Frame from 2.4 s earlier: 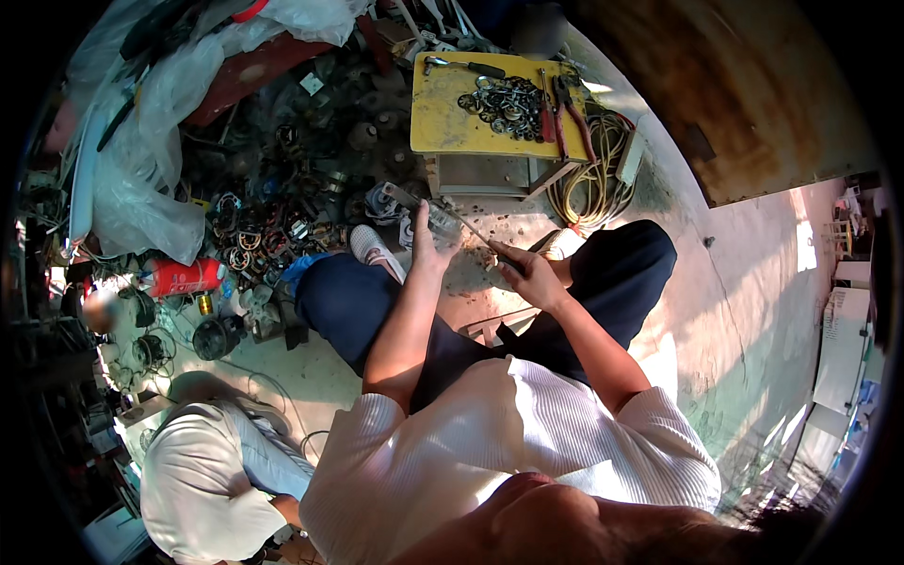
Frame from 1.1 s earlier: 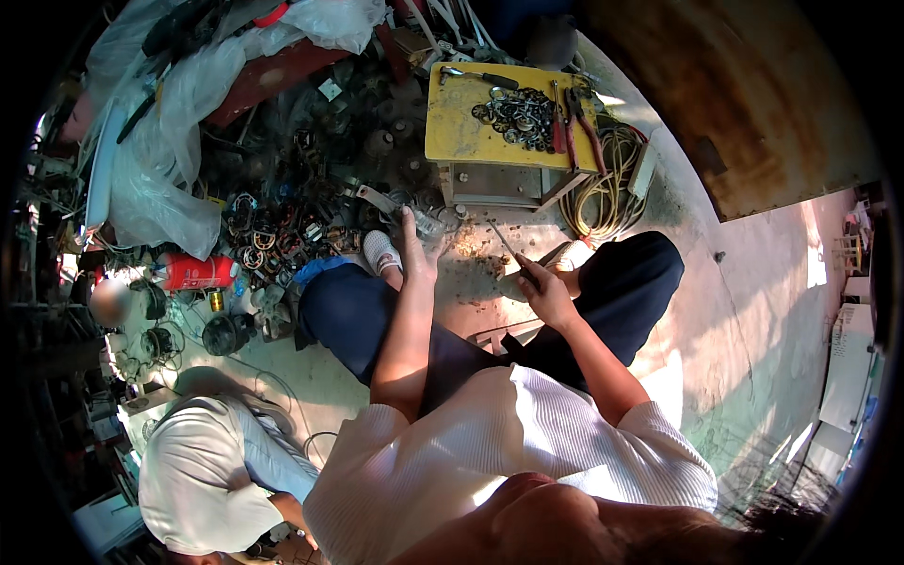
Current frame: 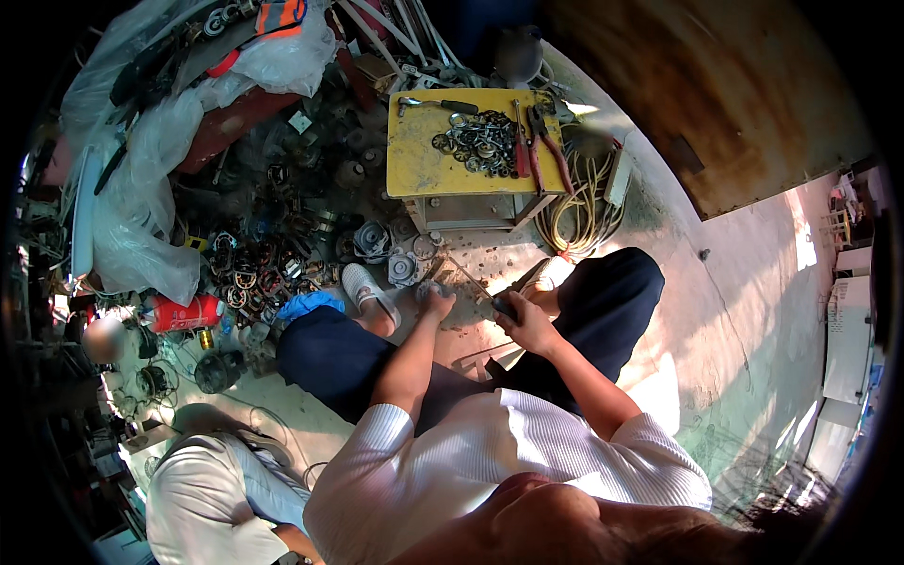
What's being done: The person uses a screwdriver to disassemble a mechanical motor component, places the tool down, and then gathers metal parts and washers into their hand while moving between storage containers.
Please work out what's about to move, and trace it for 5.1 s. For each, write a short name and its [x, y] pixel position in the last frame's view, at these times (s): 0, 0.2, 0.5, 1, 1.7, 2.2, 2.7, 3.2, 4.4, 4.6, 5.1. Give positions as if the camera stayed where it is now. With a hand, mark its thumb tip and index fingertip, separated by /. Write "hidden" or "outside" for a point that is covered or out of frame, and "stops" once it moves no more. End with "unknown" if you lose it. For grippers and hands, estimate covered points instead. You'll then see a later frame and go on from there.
dark-handled screwdriver: [490, 297] [485, 284] [466, 237] [404, 148] [407, 151] [415, 154] [408, 144] stops
red-handled pliers: [544, 144] [544, 144] [544, 144] [544, 144] [531, 124] [542, 128] [543, 124] [538, 112] stops
left hand: [456, 295]/[436, 286] [481, 294]/[479, 289] [454, 265]/[445, 253] [411, 172]/[405, 162] [440, 165]/[423, 154] [433, 160]/[417, 149] [458, 144]/[451, 126] [469, 156]/[486, 161] [481, 177]/[471, 146] [480, 175]/[473, 149] [476, 158]/[475, 152]
right hand: [497, 314]/[502, 301] [492, 302]/[492, 282] [477, 257]/[474, 224] [428, 175]/[419, 149] [522, 151]/[539, 141] [539, 152]/[539, 156] [536, 147]/[541, 142] [513, 160]/[521, 151] [495, 184]/[501, 144] [495, 179]/[497, 145] [496, 173]/[497, 153]

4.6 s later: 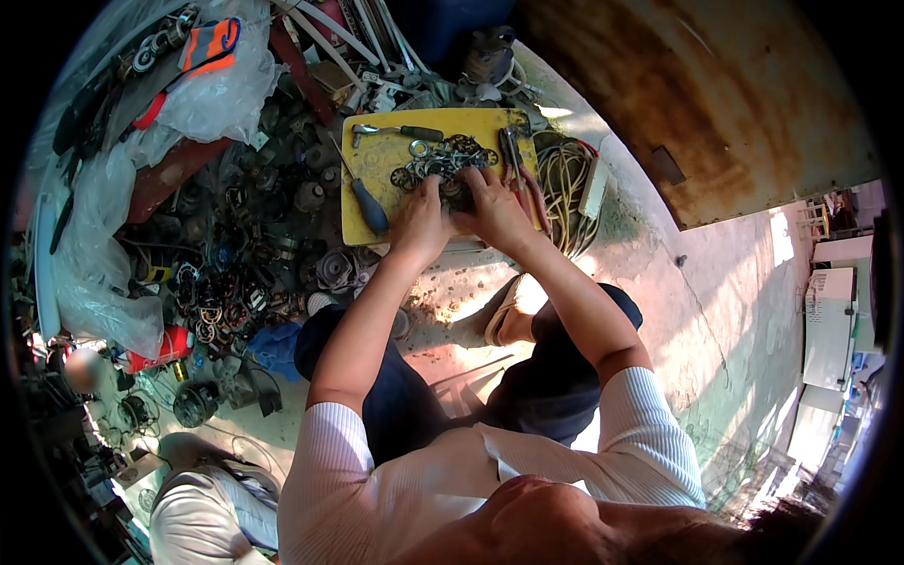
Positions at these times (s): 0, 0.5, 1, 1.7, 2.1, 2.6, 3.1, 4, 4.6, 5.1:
bunch of metal rings and washers: [448, 175] [446, 176] [433, 188] [398, 196] [402, 195] [416, 192] [435, 165] [422, 185] [426, 185] [415, 190]
left hand: [443, 210]/[435, 180] [438, 191]/[437, 181] [417, 180]/[440, 177] [382, 178]/[394, 177] [387, 177]/[400, 177] [401, 176]/[418, 169] [426, 162]/[449, 153] [412, 161]/[433, 146] [414, 159]/[438, 146] [412, 161]/[432, 152]
right hand: [460, 215]/[462, 177] [461, 208]/[462, 185] [437, 202]/[440, 174] [421, 191]/[432, 148] [427, 184]/[433, 158] [432, 163]/[440, 147] [426, 155]/[435, 147] [434, 149]/[437, 141] [460, 142]/[446, 157] [432, 190]/[429, 181]

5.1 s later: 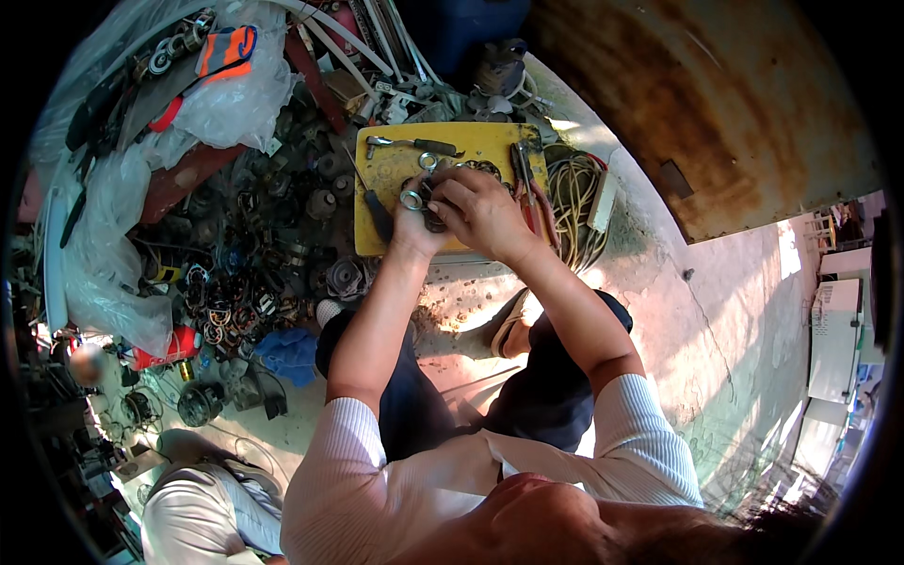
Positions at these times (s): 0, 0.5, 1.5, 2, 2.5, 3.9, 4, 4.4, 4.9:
bunch of metal rings and washers: [427, 202] [397, 193] [400, 195] [403, 199] [425, 205] [410, 188] stops
left hand: [424, 173]/[443, 165] [376, 161]/[394, 156] [377, 170]/[396, 160] [382, 176]/[401, 166] [406, 180]/[428, 173] [383, 174]/[400, 157] [387, 175]/[404, 157] [388, 172]/[404, 151] [385, 173]/[398, 148]
right hand: [443, 202]/[440, 194] [445, 218]/[474, 163] [440, 203]/[441, 176] [445, 196]/[449, 184] [455, 153]/[463, 148] [507, 220]/[504, 174] [505, 219]/[501, 174] [488, 207]/[485, 173] [445, 214]/[471, 164]

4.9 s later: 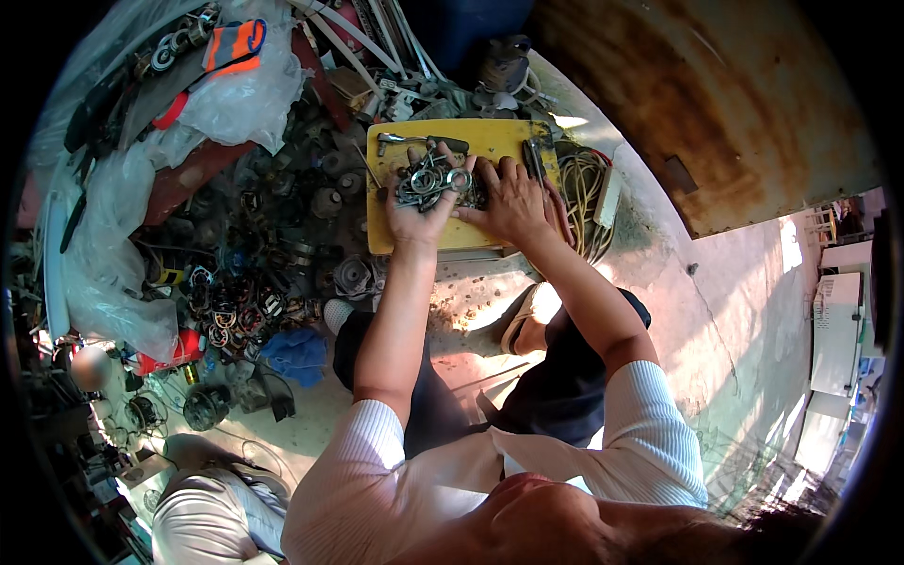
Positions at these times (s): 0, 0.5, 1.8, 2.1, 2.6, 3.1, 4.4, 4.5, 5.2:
bunch of metal rings and washers: [428, 182] [431, 186] [439, 189] [450, 191] [448, 198] [446, 209] [385, 195] [382, 195] [353, 205]
handful of small washers and screws: [490, 190] [490, 190] [490, 190] [490, 190] [490, 190] [490, 190] [490, 190] [490, 190] [433, 177]
left hand: [397, 170]/[410, 145] [400, 174]/[415, 154] [409, 176]/[423, 164] [424, 174]/[447, 158] unknown
right hand: [458, 211]/[484, 161] [463, 192]/[472, 173] [488, 162]/[473, 166] [483, 158]/[476, 158] [447, 199]/[446, 185] [439, 217]/[434, 196] [440, 139]/[434, 131] [433, 146]/[427, 139] [423, 204]/[426, 176]

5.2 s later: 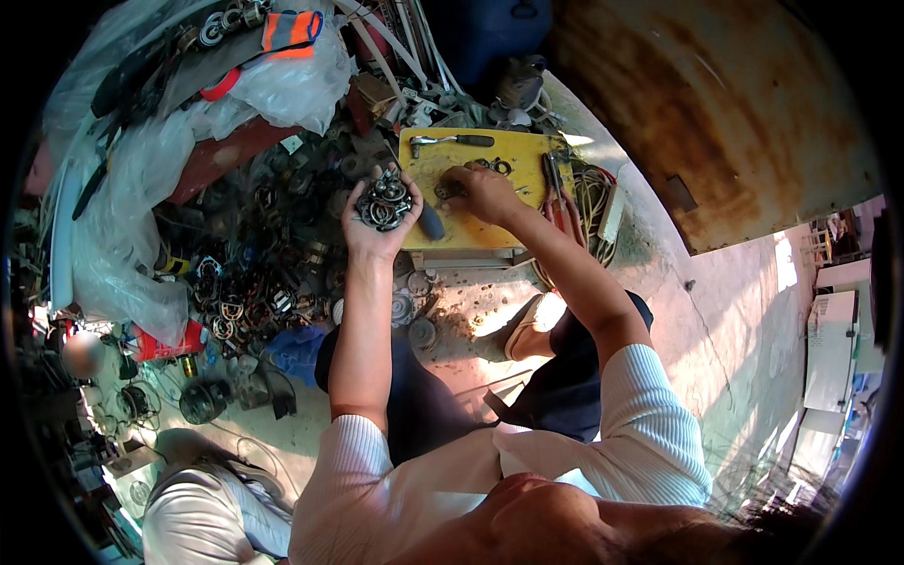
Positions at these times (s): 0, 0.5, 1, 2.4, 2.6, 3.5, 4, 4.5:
handful of small washers and screws: [459, 181] [472, 177] [492, 177] [500, 172] [495, 174] [499, 168] [527, 170] [524, 175]
right hand: [447, 206]/[450, 180] [450, 203]/[457, 189] [502, 144]/[497, 152] [505, 132]/[499, 150] [489, 142]/[481, 153] [484, 160]/[485, 159] [528, 149]/[514, 149] [523, 146]/[512, 150]

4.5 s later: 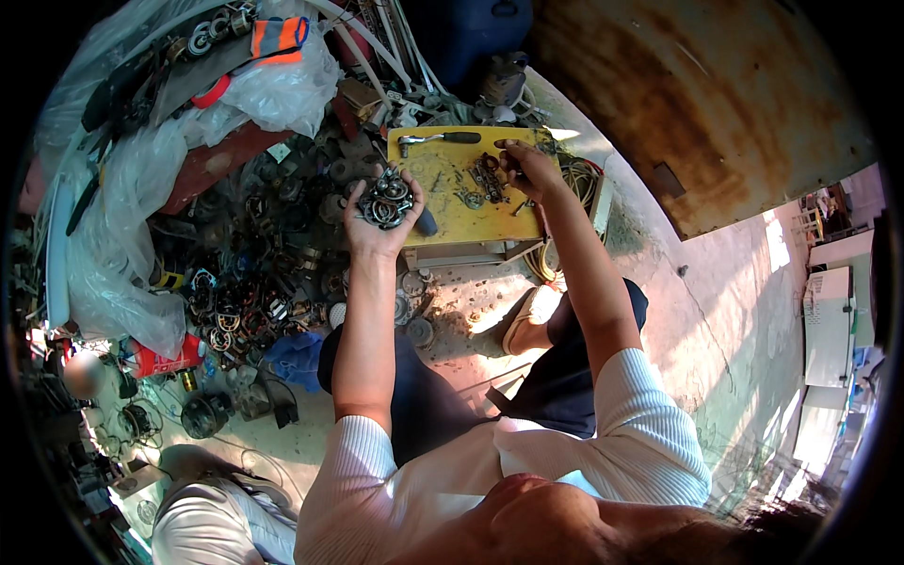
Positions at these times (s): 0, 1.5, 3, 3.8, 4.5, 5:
handful of small washers and screws: [510, 169] [487, 184] [501, 197] [548, 188] [547, 179] [546, 173]
right hand: [507, 141]/[497, 145] [474, 196]/[479, 188] [491, 204]/[494, 194] [540, 181]/[537, 174] [520, 214]/[518, 211] [546, 163]/[535, 169]

